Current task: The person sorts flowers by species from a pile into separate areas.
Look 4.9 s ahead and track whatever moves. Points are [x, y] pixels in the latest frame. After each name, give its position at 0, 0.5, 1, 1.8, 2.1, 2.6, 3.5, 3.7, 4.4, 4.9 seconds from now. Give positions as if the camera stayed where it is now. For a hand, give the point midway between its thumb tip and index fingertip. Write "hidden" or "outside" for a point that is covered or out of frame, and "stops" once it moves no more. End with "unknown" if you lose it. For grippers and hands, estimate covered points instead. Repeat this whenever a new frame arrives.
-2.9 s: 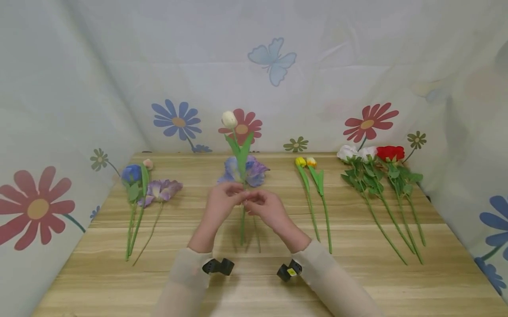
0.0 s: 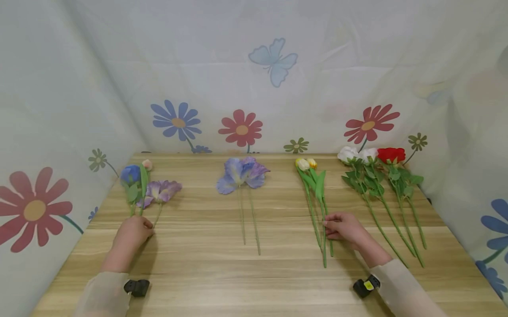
purple iris: [161, 197] [161, 197] [160, 195] [169, 177] [181, 171] [204, 163] [231, 160] [233, 160] [238, 164] [245, 168]
left hand: [150, 227] [148, 231] [150, 228] [166, 213] [179, 205] [202, 198] [232, 196] [233, 196] [227, 198] [194, 199]
right hand: [317, 221] [319, 222] [319, 224] [314, 210] [296, 205] [263, 203] [233, 202] [234, 201] [239, 201] [246, 202]

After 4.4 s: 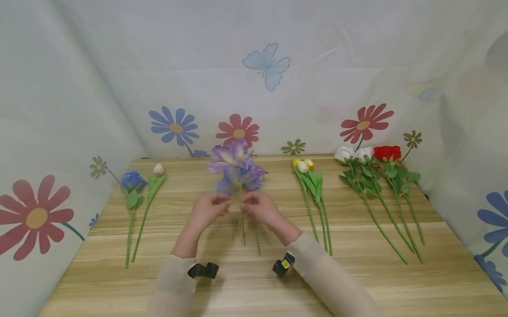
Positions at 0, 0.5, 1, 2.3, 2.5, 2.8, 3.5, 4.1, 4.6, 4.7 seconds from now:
purple iris: [235, 166] [242, 169] [245, 175] [250, 180] [251, 182] stops
pale pink tulip: [149, 199] [149, 199] [149, 199] [151, 200] [153, 200] [154, 195] [159, 183] [175, 177] [191, 176] [194, 176]
left hand: [226, 199] [193, 202] [152, 210] [142, 227] [143, 228] [147, 226] [157, 213] [174, 211] [191, 209] [194, 208]
right hand: [238, 203] [245, 203] [246, 207] [247, 213] [244, 216] [242, 217] [246, 212] [259, 206] stops

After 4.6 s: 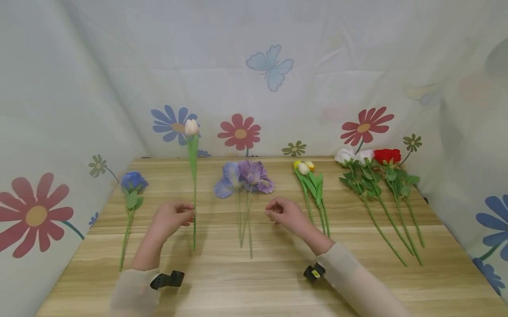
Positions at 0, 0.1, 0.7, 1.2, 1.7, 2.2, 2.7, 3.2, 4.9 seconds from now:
pale pink tulip: [194, 175] [198, 175] [217, 170] [233, 167] [238, 162] [245, 161] [278, 167] [303, 174] [319, 194]
left hand: [192, 209] [195, 208] [215, 205] [230, 202] [235, 198] [235, 199] [196, 202] [147, 209] unknown
right hand: [261, 210] [258, 210] [242, 207] [233, 210] [236, 206] [247, 205] [276, 208] [300, 216] [323, 229]

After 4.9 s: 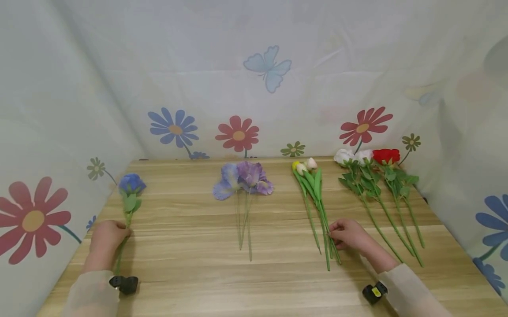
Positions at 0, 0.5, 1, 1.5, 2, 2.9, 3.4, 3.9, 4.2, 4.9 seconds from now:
blue rose: hidden hidden [131, 202] [134, 194] [159, 179] [196, 162] [216, 161] [222, 162] [223, 163] [238, 163]
right hand: [323, 230] [322, 231] [321, 230] [322, 223] [307, 205] [247, 207] [231, 209] [224, 215] [224, 216] [240, 214]

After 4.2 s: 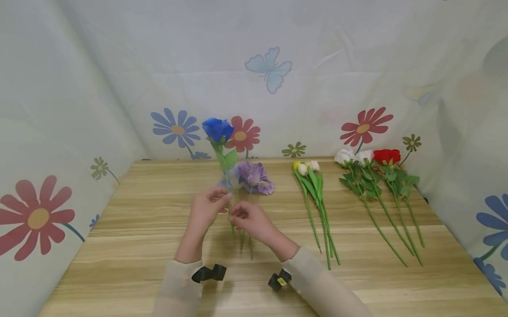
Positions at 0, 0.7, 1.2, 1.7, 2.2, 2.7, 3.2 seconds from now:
blue rose: [225, 162] [240, 162] [257, 162] [270, 165] [301, 166] [337, 162] [370, 170]
left hand: [225, 193] [217, 195] [188, 202] [172, 207] [159, 212] [154, 213] [147, 216]
right hand: [226, 215] [242, 213] [258, 211] [271, 213] [302, 213] [344, 207] [377, 209]

